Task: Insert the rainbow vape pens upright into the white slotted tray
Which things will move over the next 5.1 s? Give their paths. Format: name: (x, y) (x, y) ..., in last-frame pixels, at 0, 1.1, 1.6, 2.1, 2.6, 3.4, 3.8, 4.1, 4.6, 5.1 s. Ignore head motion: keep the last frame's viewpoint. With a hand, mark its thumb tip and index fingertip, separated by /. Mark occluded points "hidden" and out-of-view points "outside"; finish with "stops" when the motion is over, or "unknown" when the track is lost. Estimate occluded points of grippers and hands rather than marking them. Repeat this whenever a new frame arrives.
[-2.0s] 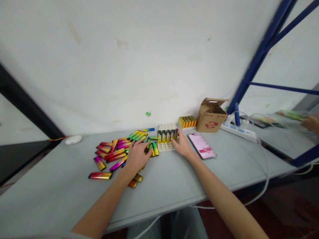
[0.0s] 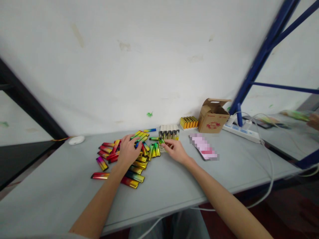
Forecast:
green-gold vape pen: (160, 142) (151, 150) stops
red-gold vape pen: (116, 146) (116, 146) (116, 146) (116, 146) hidden hidden (111, 144) (110, 140) (118, 145) (121, 150)
left hand: (141, 141)/(141, 139) (145, 148)/(146, 146) (151, 158)/(151, 146) (152, 152)/(150, 144) (126, 141)/(127, 141) (125, 152)/(124, 151) (118, 144)/(116, 144) (109, 137)/(107, 139) (122, 143)/(121, 148) (123, 145)/(122, 147)
right hand: (162, 144)/(163, 149) (157, 149)/(154, 149) (158, 156)/(155, 152) (167, 152)/(162, 151) (171, 153)/(169, 154) stops

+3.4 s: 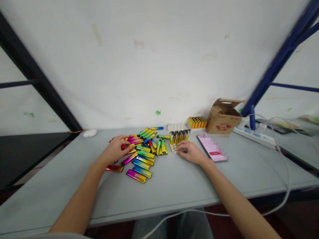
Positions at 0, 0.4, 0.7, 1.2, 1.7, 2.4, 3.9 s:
green-gold vape pen: (163, 137) (163, 137) (163, 137) (163, 137) (163, 137) (163, 137) (151, 131)
red-gold vape pen: hidden (121, 139) (120, 134) (127, 140) (129, 145) hidden hidden
left hand: (134, 147)/(132, 146) (127, 139)/(125, 139) (119, 131)/(118, 134) (131, 138)/(129, 143) (132, 140)/(130, 142) (135, 139)/(136, 139) (149, 132)/(145, 123)
right hand: (179, 152)/(176, 153) (178, 152)/(176, 153) (178, 151)/(176, 153) (178, 152)/(176, 153) (179, 152)/(177, 153) (178, 152)/(176, 152) (171, 150)/(168, 149)

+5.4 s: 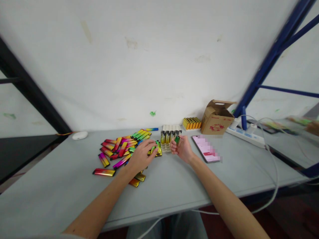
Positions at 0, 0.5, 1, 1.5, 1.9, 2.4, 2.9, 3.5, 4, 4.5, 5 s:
green-gold vape pen: (177, 141) (177, 141) (178, 140) (183, 132) (181, 135) (180, 137) (180, 137) (180, 137) (180, 137) hidden hidden
green-gold vape pen: (153, 149) (153, 149) (153, 149) (153, 149) (153, 149) (153, 149) (153, 149) (155, 147) (163, 141) (172, 137) (171, 141)
left hand: (157, 149)/(158, 147) (156, 148)/(157, 145) (157, 149)/(158, 148) (151, 144)/(152, 143) (150, 144)/(151, 145) (149, 143)/(150, 137) (152, 148)/(152, 142) (152, 149)/(154, 145) stops
right hand: (178, 133)/(177, 143) (176, 135)/(176, 142) (178, 132)/(176, 140) (184, 130)/(182, 129) (183, 133)/(182, 130) (183, 135)/(181, 132) (183, 137)/(182, 131) (158, 157)/(154, 150) (170, 140)/(166, 137) (174, 137)/(174, 135) (170, 141)/(170, 139)

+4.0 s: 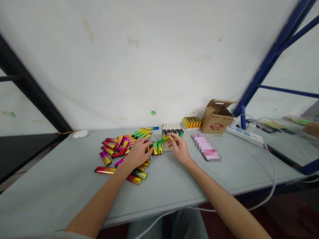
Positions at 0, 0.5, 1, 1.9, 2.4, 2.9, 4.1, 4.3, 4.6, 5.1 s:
green-gold vape pen: (164, 140) (172, 135) (172, 140) (175, 141) stops
right hand: (171, 138)/(167, 136) (175, 135)/(174, 133) (171, 140)/(171, 138) (176, 132)/(174, 143) (175, 133)/(174, 145) (174, 134)/(172, 145) (176, 135)/(176, 145) (176, 136)/(177, 145) (176, 137)/(176, 144) (174, 138)/(175, 145)

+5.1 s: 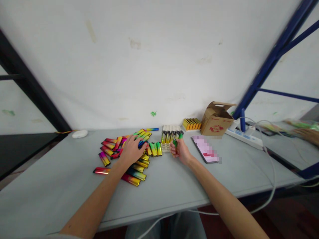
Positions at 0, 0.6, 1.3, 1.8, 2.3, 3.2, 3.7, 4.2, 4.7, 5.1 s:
green-gold vape pen: (175, 145) (174, 144) (174, 137) (165, 141) stops
green-gold vape pen: (153, 149) (153, 149) (153, 149) (153, 149) (153, 149) (153, 148) (168, 135) (172, 135) (176, 139) (175, 142)
right hand: (174, 140)/(174, 146) (175, 136)/(171, 143) (174, 138)/(173, 135) (167, 144)/(166, 139) (169, 142)/(166, 137) (156, 162)/(152, 155) (174, 136)/(173, 136) (173, 140)/(173, 136) (172, 139)/(171, 139) (171, 142)/(170, 140)

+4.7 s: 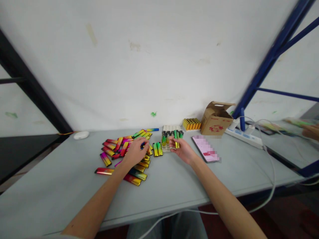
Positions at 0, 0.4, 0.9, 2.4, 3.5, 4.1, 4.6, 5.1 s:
green-gold vape pen: (176, 139) (175, 142) (175, 141) (177, 142) (175, 143) (174, 146) (172, 146) (174, 140)
right hand: (172, 139)/(171, 139) (171, 142)/(170, 140) (172, 139)/(170, 136) (176, 138)/(176, 145) (174, 138)/(174, 146) (173, 142)/(169, 143) (171, 142)/(164, 139) (173, 138)/(174, 131)

